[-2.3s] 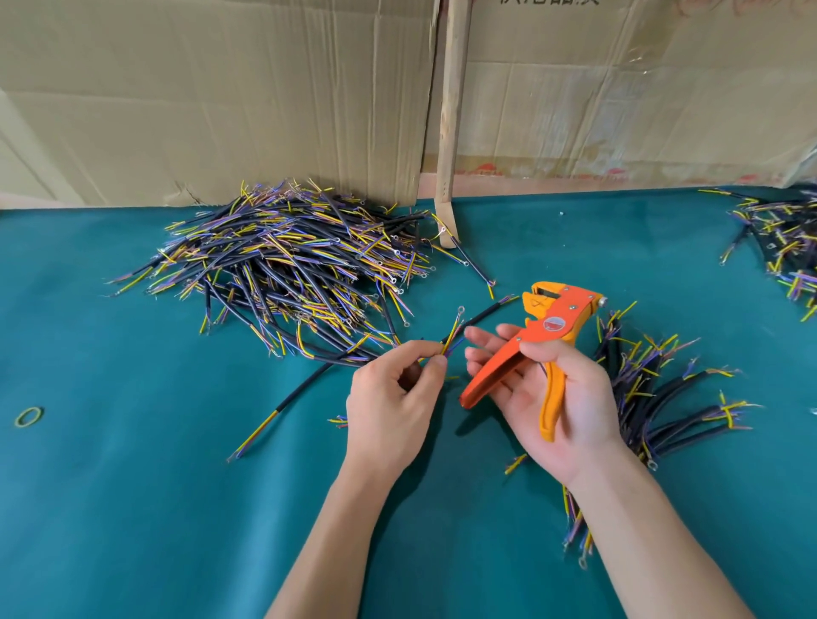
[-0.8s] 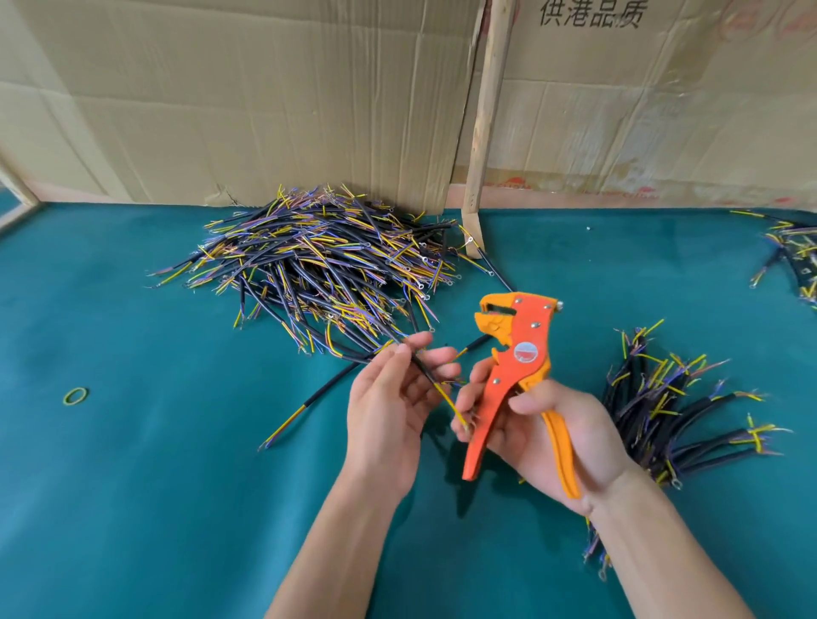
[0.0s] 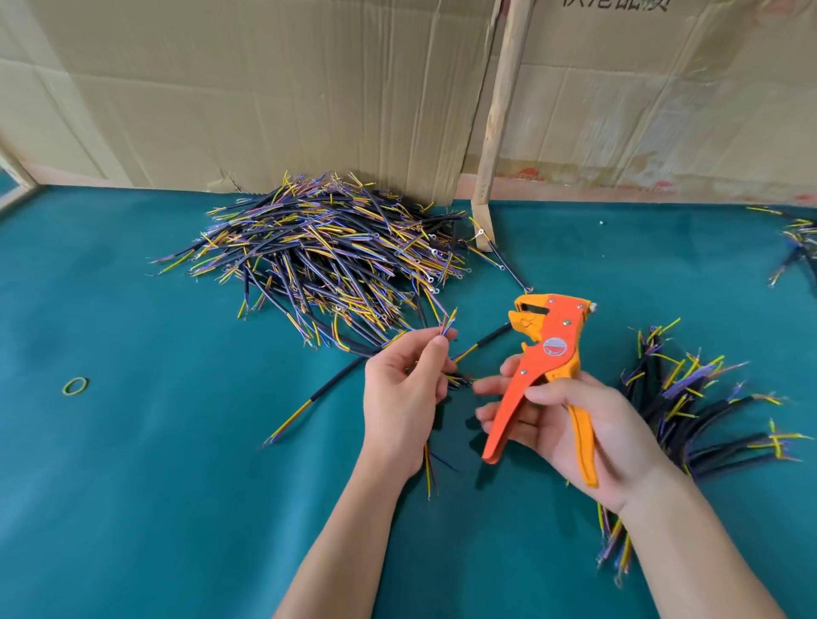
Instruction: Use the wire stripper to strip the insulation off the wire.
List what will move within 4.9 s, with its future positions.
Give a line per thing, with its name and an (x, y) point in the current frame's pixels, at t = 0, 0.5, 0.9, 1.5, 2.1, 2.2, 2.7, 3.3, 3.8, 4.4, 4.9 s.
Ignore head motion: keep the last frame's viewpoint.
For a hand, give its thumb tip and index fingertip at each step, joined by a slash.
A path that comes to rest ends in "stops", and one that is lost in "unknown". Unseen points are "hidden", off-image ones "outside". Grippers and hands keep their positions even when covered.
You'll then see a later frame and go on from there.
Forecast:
orange wire stripper: (551, 357) (541, 360) (522, 373) (511, 386) (522, 376) (523, 375) (516, 378) (513, 382) (513, 384) (517, 379) (517, 378)
black cable with yellow and purple leads: (438, 347) (446, 345) (429, 362) (426, 364) (424, 361) (425, 361) (419, 361) (416, 357) (428, 362) stops
left hand: (437, 340)/(455, 338) (448, 344)/(464, 337) (439, 349)/(454, 344) (440, 352)/(453, 345) (448, 346)/(452, 349) (446, 350)/(449, 352) (440, 358)/(448, 351) (441, 352)/(428, 345) (447, 358)/(445, 355) (452, 358)/(444, 347) (454, 356)/(438, 345)
right hand: (524, 397)/(496, 373) (509, 394)/(485, 368) (493, 411)/(463, 383) (484, 417)/(462, 415) (493, 396)/(469, 396) (494, 397)/(471, 394) (487, 403)/(462, 400) (483, 410)/(459, 404) (484, 404)/(460, 410) (483, 383)/(462, 407) (486, 387)/(460, 402)

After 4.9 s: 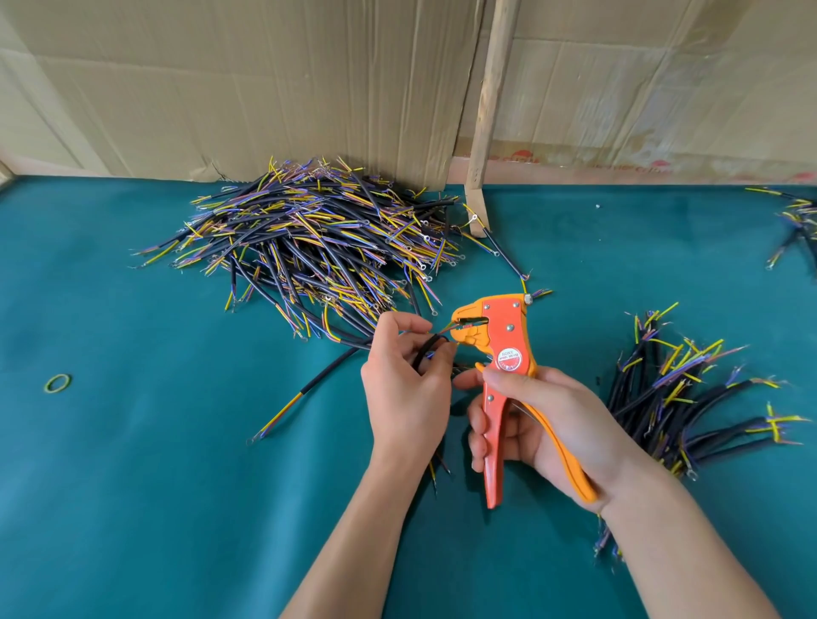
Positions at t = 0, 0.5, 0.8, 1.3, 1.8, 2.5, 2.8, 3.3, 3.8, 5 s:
orange wire stripper: (511, 366) (517, 354) (532, 344) (502, 367) (520, 355) (505, 364) (506, 368) stops
left hand: (446, 345)/(430, 334) (443, 344)/(432, 339) (437, 342)/(429, 338) (438, 341)/(429, 336) (434, 347)/(446, 327) (442, 348)/(445, 327) (445, 355)/(448, 337) (441, 354)/(422, 331) (443, 355)/(421, 334) (446, 357)/(427, 340)
right hand: (479, 376)/(452, 392) (504, 399)/(465, 356) (506, 356)/(484, 316) (475, 407)/(458, 384) (485, 390)/(467, 373) (476, 401)/(461, 386) (476, 408)/(459, 394) (472, 409)/(468, 404) (471, 406)/(473, 405) (474, 402)/(470, 404)

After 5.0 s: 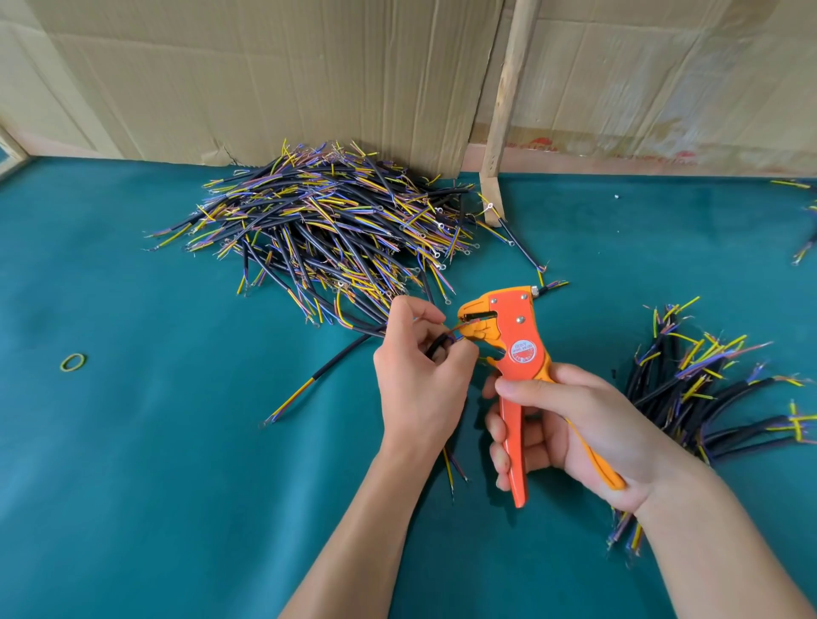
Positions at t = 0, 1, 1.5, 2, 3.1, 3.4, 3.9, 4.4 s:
black cable with yellow and purple leads: (434, 347) (432, 345) (432, 343) (427, 340) (423, 336) stops
left hand: (460, 346)/(442, 329) (455, 345)/(440, 329) (454, 341)/(442, 329) (440, 329)/(456, 335) stops
right hand: (490, 391)/(484, 394) (490, 385)/(490, 406) (481, 381)/(491, 401) (484, 369)/(495, 379) (474, 402)/(465, 391) (473, 390)/(475, 386) (470, 389)/(484, 398) (470, 388)/(483, 396)

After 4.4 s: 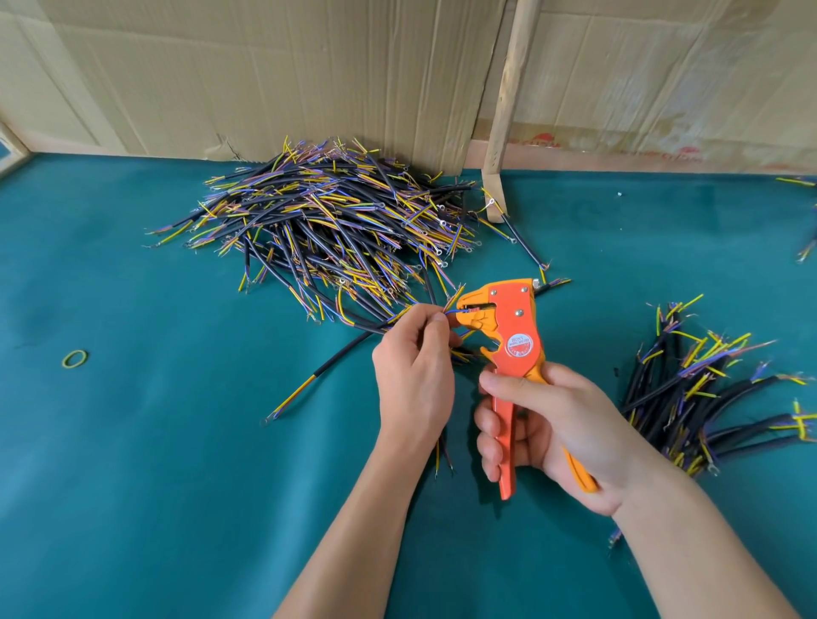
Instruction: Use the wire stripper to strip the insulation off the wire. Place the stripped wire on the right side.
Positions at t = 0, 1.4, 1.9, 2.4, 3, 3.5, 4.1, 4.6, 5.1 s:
orange wire stripper: (520, 355) (531, 345) (617, 318) (606, 321) (611, 322) (601, 322) (595, 324) (630, 319) (680, 304)
black cable with yellow and purple leads: (423, 334) (451, 309) (499, 331) (519, 343) (500, 336) (480, 357) (474, 356) (475, 323) (520, 349)
left hand: (438, 321)/(457, 336) (442, 310)/(449, 345) (478, 328)/(468, 365) (491, 339)/(478, 373) (481, 336)/(472, 369) (486, 337)/(467, 370) (480, 331)/(465, 368) (456, 327)/(458, 360) (497, 352)/(519, 342)
right hand: (472, 385)/(485, 394) (473, 366)/(507, 390) (572, 340)/(546, 315) (567, 349)/(539, 329) (569, 338)/(550, 325) (562, 342)/(538, 329) (557, 342)/(532, 334) (589, 327)/(567, 317) (665, 313)/(616, 298)

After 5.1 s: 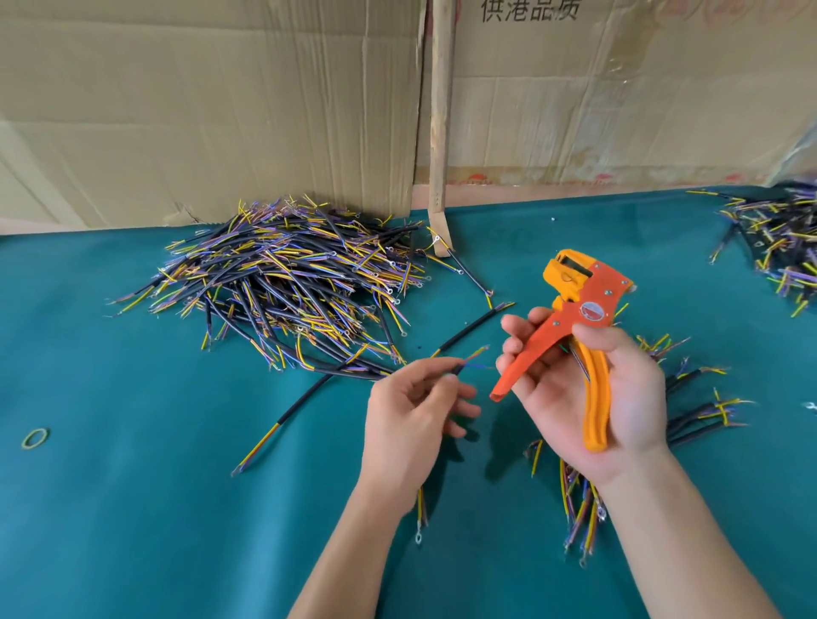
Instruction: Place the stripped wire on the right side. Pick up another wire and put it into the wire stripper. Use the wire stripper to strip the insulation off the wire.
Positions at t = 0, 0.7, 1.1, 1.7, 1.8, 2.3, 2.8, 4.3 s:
orange wire stripper: (583, 319) (521, 342) (590, 344) (563, 339) (559, 337) (589, 330) (595, 330) (528, 340)
black cable with yellow and purple leads: (447, 376) (489, 440) (532, 453) stops
black cable with yellow and purple leads: hidden hidden hidden (394, 301) (457, 297) (487, 355) (485, 353) (428, 333)
left hand: (446, 379)/(465, 367) (395, 320)/(402, 318) (403, 305)/(407, 294) (404, 303)/(419, 292) (412, 346)/(426, 333) (425, 392)/(434, 382) (421, 372)/(421, 360) (354, 344)/(368, 334)
right hand: (572, 329)/(533, 319) (485, 373)/(474, 354) (538, 356)/(537, 347) (521, 360)/(517, 343) (517, 363)/(508, 341) (552, 350)/(538, 325) (560, 349)/(545, 321) (496, 377)/(470, 336)

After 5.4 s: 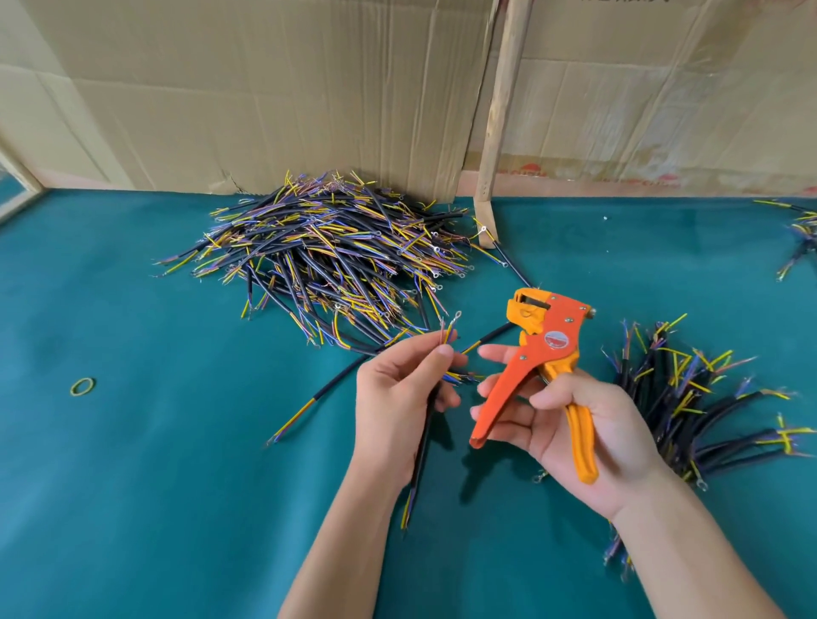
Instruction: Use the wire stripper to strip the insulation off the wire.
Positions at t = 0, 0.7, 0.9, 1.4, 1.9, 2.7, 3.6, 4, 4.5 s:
orange wire stripper: (549, 351) (501, 386) (537, 361) (581, 340) (586, 340) (571, 346) (519, 375) stops
black cable with yellow and purple leads: (426, 421) (430, 379) (450, 369) (479, 360) (483, 357) (479, 356) (427, 370) stops
left hand: (444, 351)/(457, 342) (380, 332)/(378, 340) (399, 332)/(360, 322) (471, 359)/(476, 365) (477, 363)/(486, 362) (467, 367)/(490, 346) (439, 355)/(448, 350) stops
right hand: (529, 403)/(476, 356) (509, 462)/(452, 424) (547, 437)/(486, 396) (566, 400)/(516, 350) (555, 389)/(512, 339) (538, 399)/(498, 356) (491, 413)/(467, 406) (480, 408)/(478, 417) (471, 408)/(478, 417)

